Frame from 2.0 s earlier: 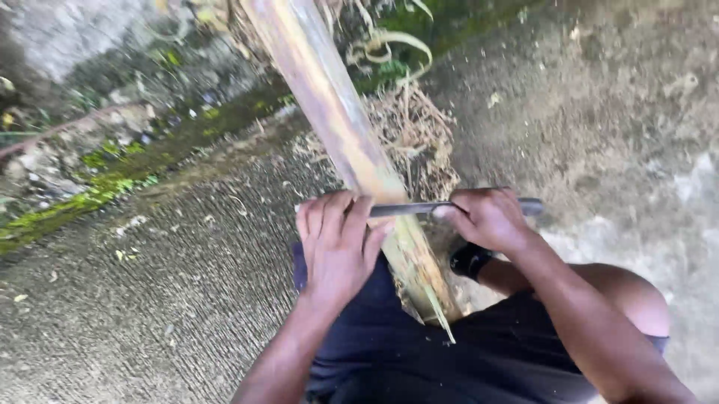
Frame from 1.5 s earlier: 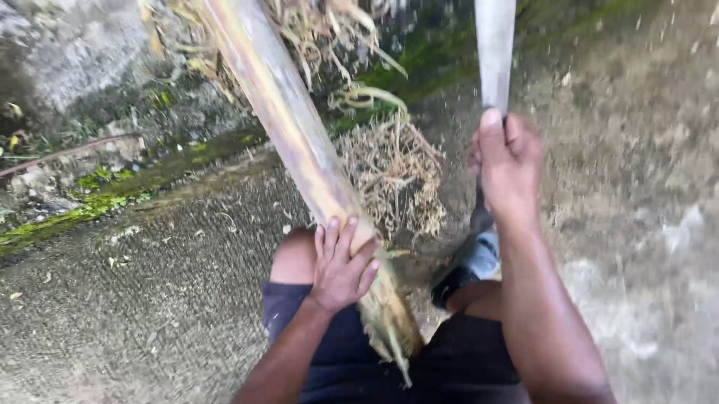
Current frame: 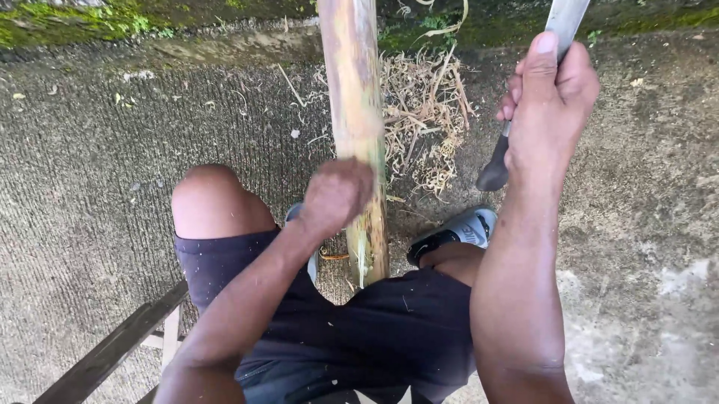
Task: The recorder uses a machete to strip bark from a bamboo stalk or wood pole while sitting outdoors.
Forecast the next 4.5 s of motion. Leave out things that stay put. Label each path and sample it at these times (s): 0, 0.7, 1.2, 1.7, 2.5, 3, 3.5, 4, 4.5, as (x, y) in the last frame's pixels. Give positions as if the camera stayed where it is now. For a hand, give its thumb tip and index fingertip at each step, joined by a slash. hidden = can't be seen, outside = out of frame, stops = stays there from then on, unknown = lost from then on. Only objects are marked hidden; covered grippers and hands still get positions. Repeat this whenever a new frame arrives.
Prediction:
machete with black handle: (550, 50) (534, 54) (551, 31) (551, 13) (380, 67) (360, 80) (361, 79) (361, 81) (364, 86)
thick bamboo pole: (357, 129) (357, 129) (357, 129) (381, 115) (361, 83) stops
thin pale green bark strip: (362, 252) (412, 217) (369, 113) outside hidden hidden hidden hidden hidden
left hand: (366, 183)/(357, 192) (367, 199)/(367, 195) outside (404, 23)/(368, 20) (302, 9)/outside outside outside (264, 5)/(283, 9) (281, 7)/(293, 9)
right hand: (547, 37)/(531, 69) (524, 61)/(513, 87) (544, 53)/(530, 72) (564, 39)/(522, 54) (399, 101)/(421, 116) (376, 106)/(401, 114) stops

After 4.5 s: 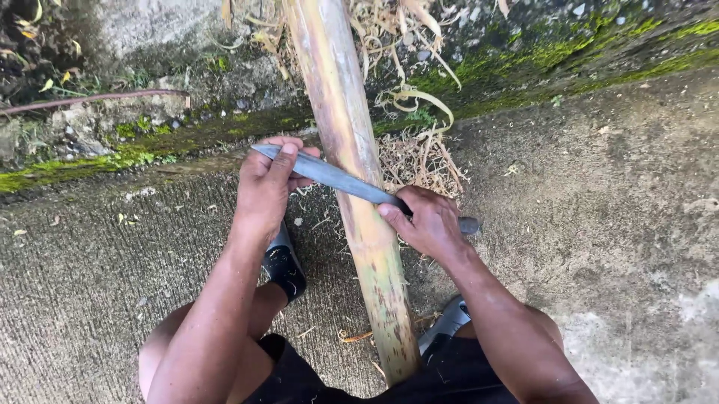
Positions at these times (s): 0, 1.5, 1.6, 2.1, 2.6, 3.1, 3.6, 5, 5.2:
machete with black handle: (366, 192) (378, 192) (380, 193) (383, 189) (386, 191) (391, 197) (395, 195) (390, 148) (410, 198)
left hand: (289, 146)/(297, 143) (301, 143)/(311, 134) (296, 143)/(310, 130) (280, 139)/(306, 130) (290, 138)/(310, 133) (303, 149)/(315, 174) (311, 153)/(324, 172) (301, 109)/(318, 133) (325, 154)/(336, 172)
right hand: (378, 209)/(398, 204) (380, 206)/(402, 212) (382, 206)/(402, 213) (383, 203)/(404, 211) (384, 205)/(404, 209) (392, 208)/(413, 211) (404, 208)/(424, 217) (396, 168)/(419, 170) (411, 201)/(431, 209)

